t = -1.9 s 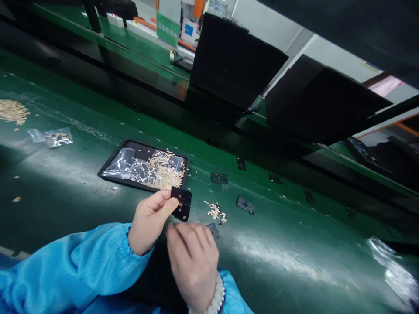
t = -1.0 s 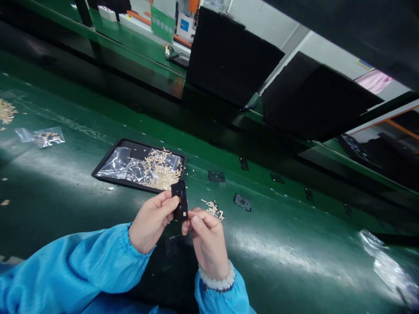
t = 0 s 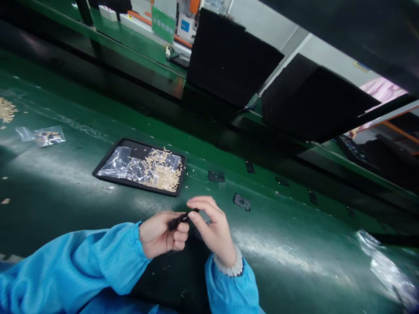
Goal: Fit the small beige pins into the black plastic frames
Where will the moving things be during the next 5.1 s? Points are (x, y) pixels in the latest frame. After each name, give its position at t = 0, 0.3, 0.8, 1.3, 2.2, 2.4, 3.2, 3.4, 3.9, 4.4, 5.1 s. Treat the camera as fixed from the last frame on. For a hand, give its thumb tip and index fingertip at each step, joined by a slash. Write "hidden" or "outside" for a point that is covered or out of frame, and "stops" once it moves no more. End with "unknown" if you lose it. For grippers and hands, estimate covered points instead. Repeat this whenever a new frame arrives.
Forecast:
black plastic frame: (183, 219) (195, 206) (190, 213) (185, 210) (242, 148) (243, 154) (237, 197) (235, 201) (216, 198) (214, 192) (214, 192)
small beige pin: hidden hidden hidden hidden hidden hidden hidden hidden (199, 194) (188, 196) (184, 202)
left hand: (189, 213)/(187, 222) (180, 196)/(187, 212) (182, 211)/(181, 206) (174, 199)/(179, 202) (179, 201)/(186, 199) (180, 200)/(186, 200) (214, 208)/(214, 203) (212, 203)/(211, 205) (196, 192)/(198, 196) (188, 194)/(188, 195) (183, 201)/(182, 199)
right hand: (193, 212)/(189, 205) (203, 201)/(203, 208) (196, 207)/(197, 215) (197, 208)/(185, 206) (232, 150)/(234, 147) (236, 154)/(237, 152) (234, 203)/(238, 200) (233, 209)/(236, 205) (215, 201)/(216, 197) (187, 205)/(184, 205) (185, 204)/(185, 209)

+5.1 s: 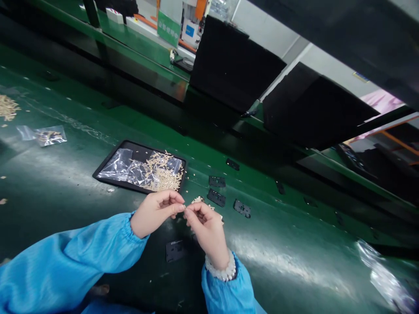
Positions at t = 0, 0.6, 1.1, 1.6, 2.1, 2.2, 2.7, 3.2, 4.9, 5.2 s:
black plastic frame: hidden (182, 131) (182, 131) (182, 131) (182, 131) (182, 131) (182, 131) (182, 131) (182, 131) (236, 148)
small beige pin: (185, 208) (179, 206) (176, 178) (167, 191) (173, 187) (180, 177) (166, 184) (167, 186) (228, 215) (236, 218)
left hand: (184, 206)/(183, 204) (174, 205)/(179, 209) (166, 188)/(162, 193) (165, 189)/(167, 193) (163, 185)/(167, 190) (163, 184)/(164, 190) (164, 182)/(164, 186) (162, 184)/(168, 187) unknown
right hand: (186, 210)/(186, 215) (184, 209)/(176, 209) (182, 184)/(177, 182) (172, 192)/(166, 192) (177, 184)/(175, 187) (181, 179)/(179, 183) (169, 186)/(165, 185) (171, 187)/(165, 190) (232, 212)/(227, 220) (240, 215)/(235, 223)

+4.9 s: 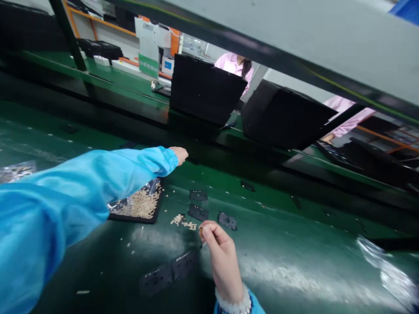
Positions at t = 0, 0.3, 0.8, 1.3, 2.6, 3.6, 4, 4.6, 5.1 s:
black plastic frame: (191, 160) (192, 162) (188, 236) (152, 227) (155, 235) (155, 234) (151, 236) stops
small beige pin: (201, 230) (212, 232) (202, 252) (156, 260) (151, 262) (155, 254) (154, 255) (151, 257) (151, 253)
right hand: (204, 226)/(202, 236) (214, 229)/(212, 238) (211, 249)/(208, 255) (160, 255)/(159, 270) (155, 251)/(153, 267) (162, 253)/(157, 271) (163, 258)/(157, 269) (160, 264)/(153, 270) (152, 269)/(146, 270)

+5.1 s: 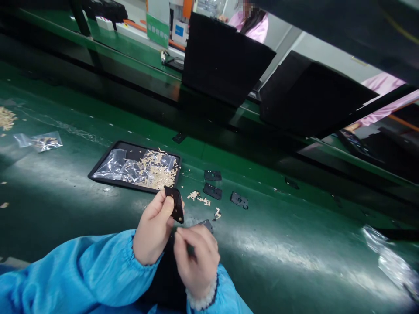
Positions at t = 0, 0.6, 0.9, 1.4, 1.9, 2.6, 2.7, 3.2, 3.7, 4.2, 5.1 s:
black plastic frame: (174, 205) (180, 207) (177, 202) (181, 204) (181, 206) (186, 209) (185, 208) (250, 153) (244, 158) stops
small beige pin: (180, 219) (194, 217) (189, 210) (188, 211) (187, 212) hidden hidden hidden hidden hidden hidden
small beige pin: hidden hidden hidden hidden hidden hidden hidden hidden hidden (202, 191) (179, 194)
left hand: (178, 194)/(178, 201) (187, 212)/(183, 208) (187, 205)/(181, 204) (188, 204)/(183, 206) (189, 208)/(185, 212) (184, 212)/(188, 210) (185, 213)/(190, 216) (172, 171)/(173, 173) (198, 194)/(198, 196) (196, 187)/(201, 191) (175, 195)/(177, 199)
right hand: (180, 232)/(176, 232) (199, 222)/(194, 215) (193, 222)/(190, 212) (194, 214)/(191, 224) (190, 216)/(189, 226) (195, 214)/(191, 205) (195, 210)/(191, 204) (251, 151)/(249, 156) (238, 174)/(236, 172) (205, 194)/(199, 194) (184, 199)/(181, 195)

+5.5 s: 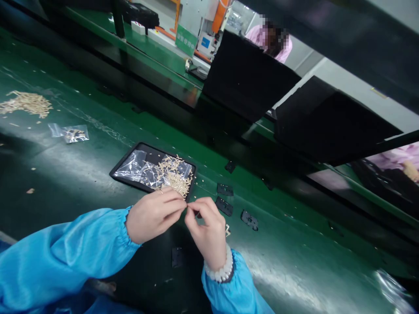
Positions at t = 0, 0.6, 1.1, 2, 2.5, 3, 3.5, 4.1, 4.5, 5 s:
black plastic frame: (211, 141) (211, 141) (211, 141) (211, 141) (211, 141) (244, 144) (262, 244) (210, 239) (211, 239) (215, 241)
small beige pin: (187, 205) (174, 188) (177, 194) (184, 181) (232, 211) (254, 233) (231, 242) (197, 248) (193, 245) (193, 245)
left hand: (182, 206)/(184, 212) (170, 188)/(171, 191) (174, 194)/(177, 197) (176, 189)/(178, 193) (215, 167)/(212, 169) (244, 157)/(245, 152) (214, 238)/(228, 238) (203, 219)/(190, 212) (202, 221)/(191, 215) (204, 220)/(194, 216)
right hand: (194, 207)/(187, 210) (181, 191)/(175, 188) (182, 197)/(177, 196) (188, 190)/(182, 181) (231, 209)/(230, 216) (257, 234)/(252, 243) (239, 246)/(235, 252) (200, 248)/(200, 262) (197, 244)/(196, 257) (195, 245)/(198, 259)

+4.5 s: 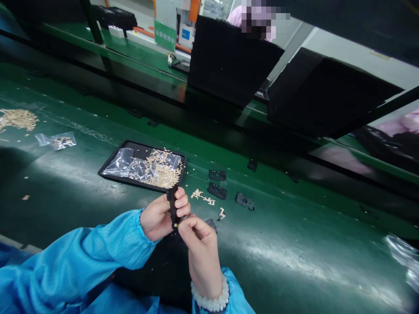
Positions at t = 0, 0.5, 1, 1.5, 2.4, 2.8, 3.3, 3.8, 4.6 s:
black plastic frame: (173, 207) (174, 208) (174, 209) (176, 210) (172, 207) (174, 200) (182, 206) (180, 204) (186, 203)
small beige pin: (177, 225) (177, 225) (176, 227) (176, 229) (178, 223) (177, 213) (184, 215) (183, 212) (199, 203)
left hand: (183, 201)/(174, 198) (184, 200)/(176, 199) (185, 202)/(176, 200) (186, 203)/(177, 202) (172, 200)/(167, 200) (174, 192)/(174, 194) (181, 199)/(184, 201) (180, 198)/(185, 201) (188, 202)/(189, 203)
right hand: (180, 223)/(182, 236) (179, 225)/(183, 238) (179, 226)/(182, 238) (180, 226)/(181, 238) (187, 230)/(180, 228) (189, 232)/(182, 227) (186, 218)/(184, 212) (180, 228)/(182, 207) (200, 207)/(196, 198)

